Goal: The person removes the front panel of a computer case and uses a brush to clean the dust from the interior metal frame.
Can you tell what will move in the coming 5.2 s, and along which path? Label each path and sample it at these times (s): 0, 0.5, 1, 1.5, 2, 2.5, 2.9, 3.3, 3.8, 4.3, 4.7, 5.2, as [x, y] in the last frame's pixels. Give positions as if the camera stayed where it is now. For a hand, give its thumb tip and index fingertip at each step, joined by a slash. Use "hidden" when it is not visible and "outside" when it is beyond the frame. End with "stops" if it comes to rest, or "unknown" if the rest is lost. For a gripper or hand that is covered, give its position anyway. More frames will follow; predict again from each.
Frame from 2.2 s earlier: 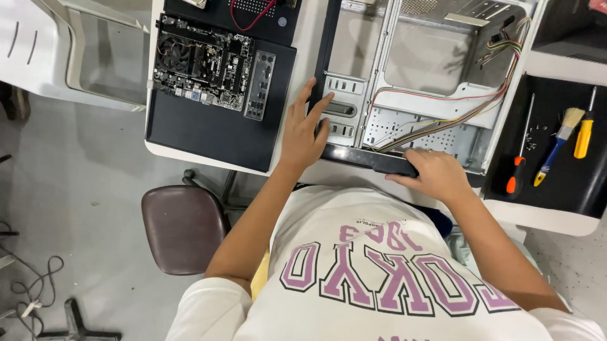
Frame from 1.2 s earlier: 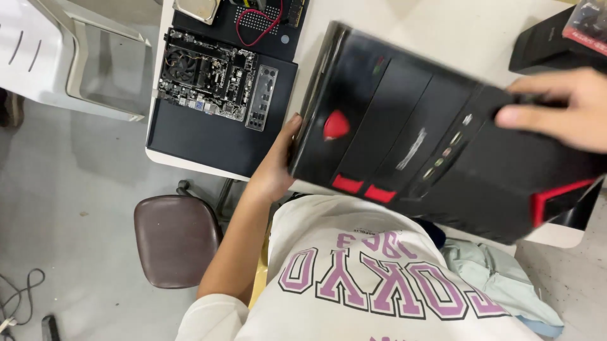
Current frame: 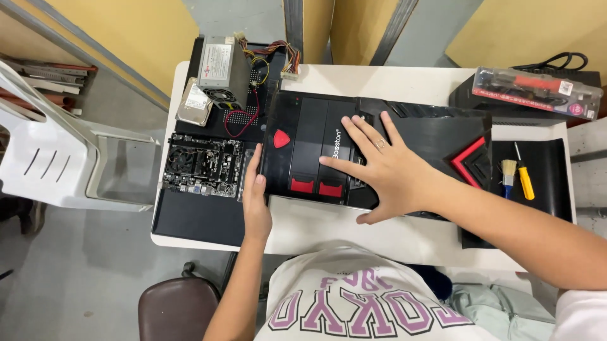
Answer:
open metal computer case: [370, 180] [370, 180] [370, 180] [370, 180] [370, 180] [370, 180] [370, 180] [370, 180] [370, 180] [380, 191] [384, 179] [369, 135]
black and red front panel: [375, 154] [376, 156] [376, 154] [377, 157] [387, 149] [389, 148] [402, 130] [408, 127] [401, 135] [384, 151] [389, 143] [371, 204]
left hand: [260, 175]/[259, 147] [257, 181]/[259, 144] [258, 171]/[264, 132] [258, 176]/[264, 134] [270, 178]/[268, 131] [266, 170]/[264, 128] [282, 147]/[267, 113] [301, 121]/[281, 95] [292, 132]/[279, 103] [284, 145]/[262, 124] [274, 119]/[285, 116] [264, 151]/[283, 143]
right hand: [364, 224]/[322, 159] [503, 107]/[511, 84] [515, 175]/[482, 136] [519, 175]/[482, 135] [533, 175]/[498, 133] [541, 169]/[504, 120] [580, 114]/[520, 90] [577, 109]/[502, 107] [531, 134]/[499, 117] [499, 146]/[472, 132] [506, 137]/[481, 129] [500, 184]/[462, 174]

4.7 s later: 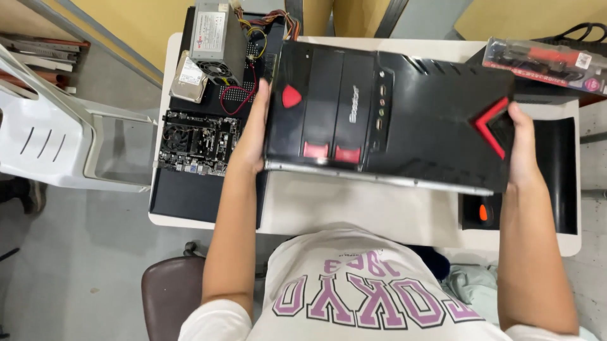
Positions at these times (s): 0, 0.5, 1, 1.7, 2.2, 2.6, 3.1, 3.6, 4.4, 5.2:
open metal computer case: [379, 152] [366, 105] [357, 139] [363, 132] stops
black and red front panel: [387, 114] [366, 179] [348, 216] [370, 223] stops
thick multicolored cable bundle: hidden [418, 128] [418, 128] [411, 172] [407, 169] [410, 165] [415, 162] [413, 162] [414, 151] [412, 141]
thin red and white wires: hidden [405, 155] [405, 155] [405, 155] [405, 155] [405, 155] [405, 155] [405, 155] [416, 151] [417, 149]
left hand: [260, 83]/[275, 83] [254, 122]/[274, 115] [264, 163]/[274, 151] [426, 132]/[416, 127] [436, 114]/[423, 114] [436, 115]/[423, 121] [434, 111]/[420, 121] [436, 114]/[426, 122] [415, 105]/[411, 110] [418, 137]/[405, 128]
right hand: [511, 106]/[485, 99] [502, 157]/[462, 147] [435, 181]/[435, 157] [436, 150]/[440, 152] [441, 147]/[442, 149] [444, 144]/[444, 146] [442, 144]/[443, 146] [440, 146]/[441, 147] [436, 145]/[439, 147] [423, 148]/[439, 146]

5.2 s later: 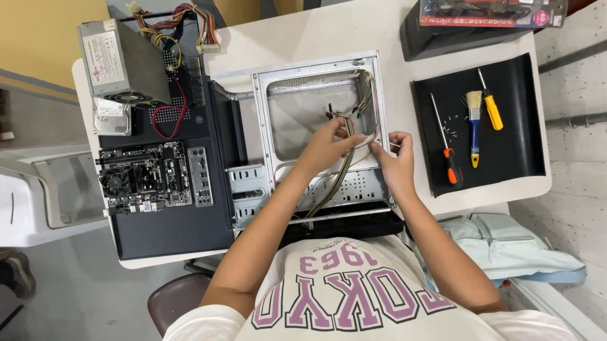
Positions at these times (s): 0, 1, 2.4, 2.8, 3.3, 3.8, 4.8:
thick multicolored cable bundle: [341, 172] [331, 164] stops
thin red and white wires: [372, 140] [378, 135] [371, 141] [375, 127] [368, 139] stops
left hand: [363, 139]/[351, 127] [393, 141]/[388, 121] [381, 126]/[370, 121] [376, 136]/[372, 139] [372, 83]/[368, 69] [372, 76]/[371, 72] [369, 155]/[365, 159]
right hand: [374, 144]/[391, 137] [385, 149]/[389, 132] [381, 142]/[391, 134] [383, 140]/[390, 134] [379, 136]/[389, 134] [371, 137]/[388, 134] [386, 151]/[380, 139]

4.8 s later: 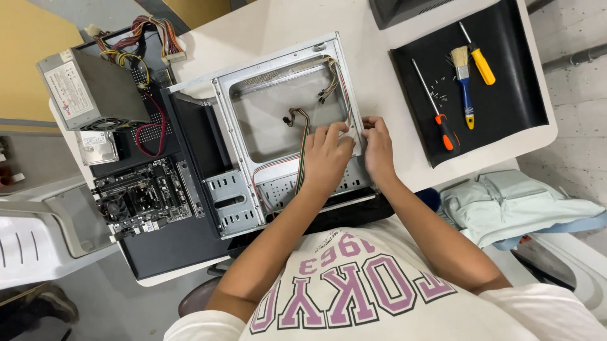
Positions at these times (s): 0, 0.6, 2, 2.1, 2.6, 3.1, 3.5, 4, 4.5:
thin red and white wires: [349, 121] [349, 122] [349, 120] [348, 119] [350, 121] [345, 120] [329, 136] [319, 146] [317, 145]
left hand: [348, 141]/[344, 146] [349, 150]/[343, 153] [322, 69]/[322, 68] [312, 64]/[330, 44] [327, 63]/[329, 46] [326, 69]/[329, 57] [262, 165]/[260, 161] [255, 179]/[255, 183] [263, 201]/[265, 197]
right hand: [364, 134]/[358, 122] [348, 124]/[360, 119] [358, 135]/[359, 131] [358, 136]/[359, 131] [360, 133]/[361, 127] [322, 150]/[322, 141] [318, 153]/[326, 148] [312, 150]/[313, 147] [321, 145]/[318, 141]

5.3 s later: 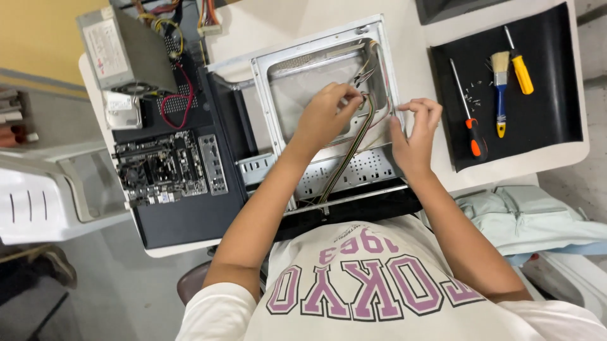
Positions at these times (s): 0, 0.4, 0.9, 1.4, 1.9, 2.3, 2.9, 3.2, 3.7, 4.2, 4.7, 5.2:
thick multicolored cable bundle: [357, 142] [352, 139] [342, 161] [341, 158] [336, 184] [352, 142] stops
thin red and white wires: [387, 112] [388, 111] [387, 102] [388, 109] [389, 104] [388, 111] [390, 106] [391, 106] [393, 100] [396, 101] [394, 101] [392, 97]
left hand: [362, 100]/[358, 97] [388, 84]/[385, 79] [387, 95]/[384, 86] [387, 100]/[380, 90] [390, 99]/[381, 92] [378, 60]/[376, 53] [381, 44]/[379, 45] [384, 51]/[375, 47] [394, 102]/[388, 102] [397, 99]/[394, 103] [397, 100]/[390, 101] [393, 98]/[387, 100]
right hand: [392, 116]/[402, 111] [393, 106]/[403, 102] [397, 97]/[399, 95] [394, 105]/[414, 86] [395, 106]/[407, 102] [397, 106]/[401, 106] [397, 106]/[400, 118] [395, 107]/[396, 119] [397, 106]/[402, 115] [398, 108]/[403, 116] [392, 108]/[396, 114] [389, 104]/[393, 111]

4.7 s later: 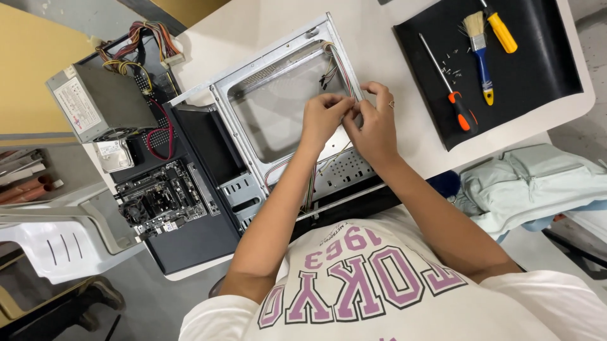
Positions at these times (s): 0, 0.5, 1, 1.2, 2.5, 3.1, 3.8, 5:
thin red and white wires: [353, 102] [349, 100] [352, 101] [351, 102] [354, 108] [353, 109] [364, 143] [322, 139]
left hand: [356, 101]/[351, 102] [349, 101]/[345, 103] [324, 49]/[324, 48] [324, 44]/[322, 39] [321, 48]/[323, 45] [321, 59]/[330, 55] [321, 55]/[323, 53] [280, 157]/[267, 140]
right hand: [352, 110]/[356, 117] [348, 107]/[354, 113] [353, 106]/[358, 116] [353, 106]/[357, 116] [354, 114]/[359, 127] [351, 111]/[356, 125] [361, 177]/[374, 186] [326, 170]/[335, 136]

